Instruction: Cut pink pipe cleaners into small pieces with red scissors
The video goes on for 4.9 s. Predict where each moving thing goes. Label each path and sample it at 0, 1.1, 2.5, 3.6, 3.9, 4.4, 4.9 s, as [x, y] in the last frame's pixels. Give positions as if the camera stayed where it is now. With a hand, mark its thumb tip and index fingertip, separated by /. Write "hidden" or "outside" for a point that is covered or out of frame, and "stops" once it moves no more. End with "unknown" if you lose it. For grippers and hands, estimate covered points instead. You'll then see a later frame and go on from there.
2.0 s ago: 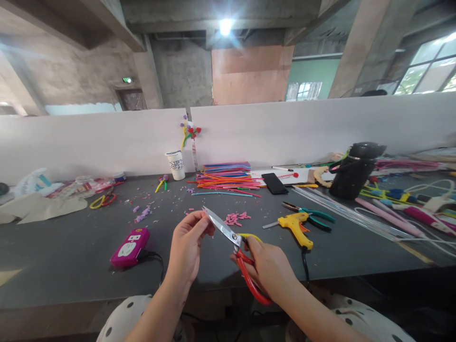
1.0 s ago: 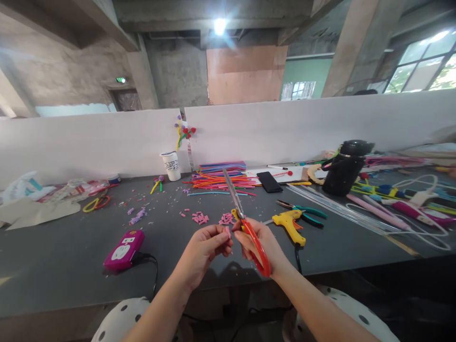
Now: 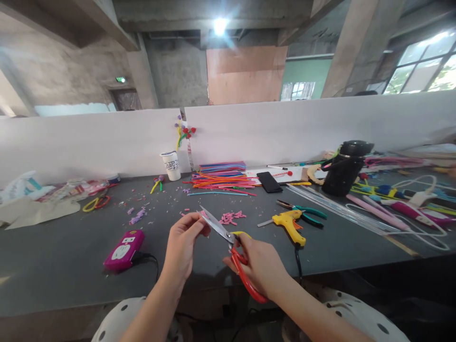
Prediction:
red-handled scissors: [232, 241] [233, 241] [237, 226] [232, 237] [231, 238] [234, 235] [241, 219]
short pink pipe cleaner piece: [204, 215] [201, 217] [217, 224] [199, 216] [199, 215] [201, 216] [235, 242]
left hand: [207, 220]/[208, 221] [205, 218]/[207, 219] [221, 228]/[220, 228] [203, 218]/[204, 220] [203, 218]/[204, 220] [204, 217]/[206, 220] [237, 241]/[238, 248]
right hand: [230, 256]/[237, 250] [230, 252]/[238, 251] [228, 242]/[235, 240] [230, 248]/[239, 246] [230, 250]/[238, 248] [229, 248]/[239, 248] [233, 231]/[235, 236]

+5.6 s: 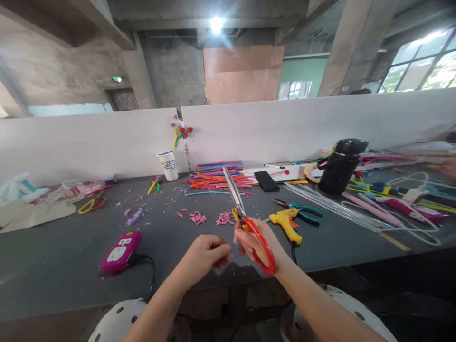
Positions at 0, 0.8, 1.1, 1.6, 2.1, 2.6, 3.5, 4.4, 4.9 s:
red-handled scissors: [242, 217] [229, 237] [229, 238] [228, 237] [228, 237] [230, 238] [228, 238] [237, 214] [236, 217]
short pink pipe cleaner piece: [235, 238] [199, 215] [197, 215] [196, 217] [196, 216] [195, 215] [195, 217] [226, 235] [231, 237]
left hand: [233, 248]/[230, 258] [202, 219]/[203, 222] [200, 219]/[201, 223] [199, 219]/[200, 222] [198, 218]/[200, 220] [198, 216]/[200, 218] [197, 220]/[198, 220] [225, 238]/[225, 242] [229, 234]/[232, 246]
right hand: [234, 231]/[236, 234] [226, 256]/[235, 248] [227, 252]/[234, 245] [228, 249]/[235, 246] [226, 249]/[236, 246] [225, 253]/[235, 248] [223, 251]/[236, 246] [227, 231]/[230, 232] [230, 234]/[231, 237]

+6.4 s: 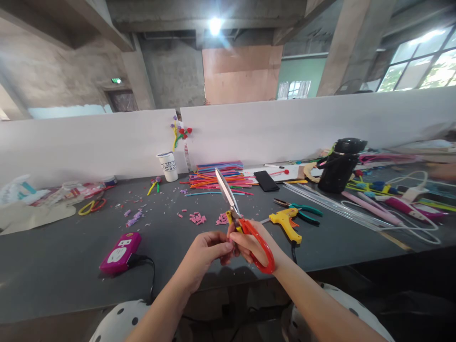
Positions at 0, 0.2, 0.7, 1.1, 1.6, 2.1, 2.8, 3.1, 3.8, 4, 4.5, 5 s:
red-handled scissors: [237, 216] [238, 217] [229, 239] [228, 240] [227, 240] [228, 238] [239, 216] [238, 216] [240, 213] [241, 212] [230, 236] [226, 240]
short pink pipe cleaner piece: [232, 242] [226, 233] [198, 217] [195, 218] [194, 217] [195, 216] [234, 244] [231, 240] [232, 243] [229, 239] [203, 217] [195, 218]
left hand: [233, 244]/[234, 250] [226, 236]/[226, 240] [200, 218]/[201, 224] [197, 219]/[199, 225] [197, 219]/[199, 222] [196, 218]/[199, 221] [231, 239]/[231, 254] [229, 233]/[235, 247] [232, 242]/[233, 248] [230, 240]/[228, 245] [205, 222]/[205, 224] [197, 221]/[199, 221]
right hand: [230, 233]/[230, 237] [228, 233]/[232, 235] [226, 255]/[234, 248] [227, 253]/[234, 248] [226, 251]/[234, 249] [227, 252]/[235, 250] [232, 232]/[234, 236] [232, 233]/[232, 237] [232, 230]/[232, 236] [232, 228]/[233, 234] [225, 252]/[230, 247] [224, 251]/[230, 248]

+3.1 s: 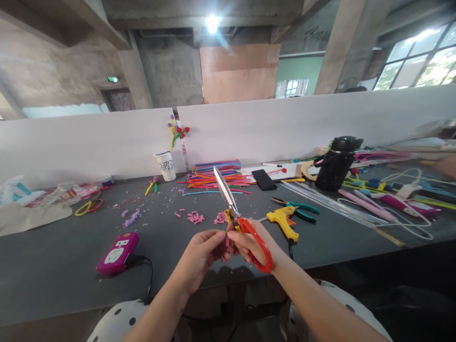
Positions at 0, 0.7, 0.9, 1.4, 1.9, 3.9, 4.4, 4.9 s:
red-handled scissors: [235, 215] [237, 212] [238, 211] [227, 235] [223, 239] hidden hidden [260, 214]
short pink pipe cleaner piece: [228, 239] [229, 242] [226, 238] [200, 216] [192, 217] hidden hidden hidden
left hand: [226, 232]/[232, 246] [229, 241]/[230, 247] [227, 239]/[225, 244] [201, 221]/[202, 223] [194, 220]/[196, 220] [214, 227]/[213, 234] [260, 259]/[238, 231] [251, 251]/[257, 245]
right hand: [229, 231]/[229, 236] [229, 229]/[229, 235] [229, 227]/[230, 232] [222, 251]/[228, 246] [221, 250]/[228, 247] unknown

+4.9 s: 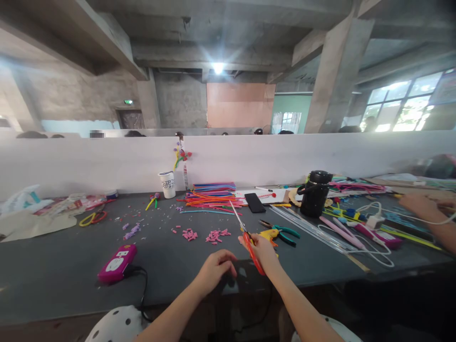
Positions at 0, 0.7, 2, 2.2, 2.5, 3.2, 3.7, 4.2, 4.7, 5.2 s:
red-handled scissors: [246, 234] [236, 233] [206, 231] [210, 233] [211, 232] [215, 236] [219, 254] stops
short pink pipe cleaner piece: [174, 231] hidden [200, 243] [206, 244] [207, 247] [199, 238] [194, 235] [190, 236] stops
left hand: [235, 266]/[242, 262] [182, 230]/[182, 227] [203, 247]/[199, 241] [208, 249]/[206, 247] [209, 250]/[210, 250] [201, 241]/[199, 241] [195, 237]/[194, 238] stops
right hand: [240, 238]/[244, 245] [233, 239]/[241, 243] [202, 243]/[204, 243] [207, 246]/[208, 245] [210, 247]/[210, 246] [213, 246]/[219, 246] [214, 269]/[222, 260] [213, 266]/[223, 263] stops

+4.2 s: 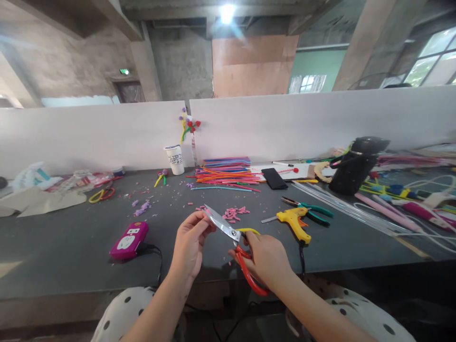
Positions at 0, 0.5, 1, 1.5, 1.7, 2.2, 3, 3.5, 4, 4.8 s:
red-handled scissors: [237, 236] [236, 236] [236, 236] [235, 237] [237, 236] [242, 211] [235, 235] [235, 237] [235, 238] [238, 230]
short pink pipe cleaner piece: [207, 216] [206, 216] [205, 214] [204, 214] [206, 212] [236, 233] [204, 212] [204, 213] [203, 213] [211, 215]
left hand: [210, 218]/[211, 219] [209, 217]/[210, 218] [208, 217]/[210, 218] [207, 217]/[208, 217] [209, 216]/[211, 218] [235, 234]/[237, 238] [208, 216]/[208, 219] [207, 216]/[207, 221] [207, 216]/[208, 221] [215, 219]/[214, 225]
right hand: [234, 247]/[245, 244] [233, 246]/[245, 244] [233, 246]/[244, 245] [230, 249]/[245, 246] [231, 245]/[244, 248] [232, 226]/[235, 229] [231, 252]/[241, 245] [232, 250]/[240, 246] [232, 249]/[241, 248] [232, 241]/[242, 245]

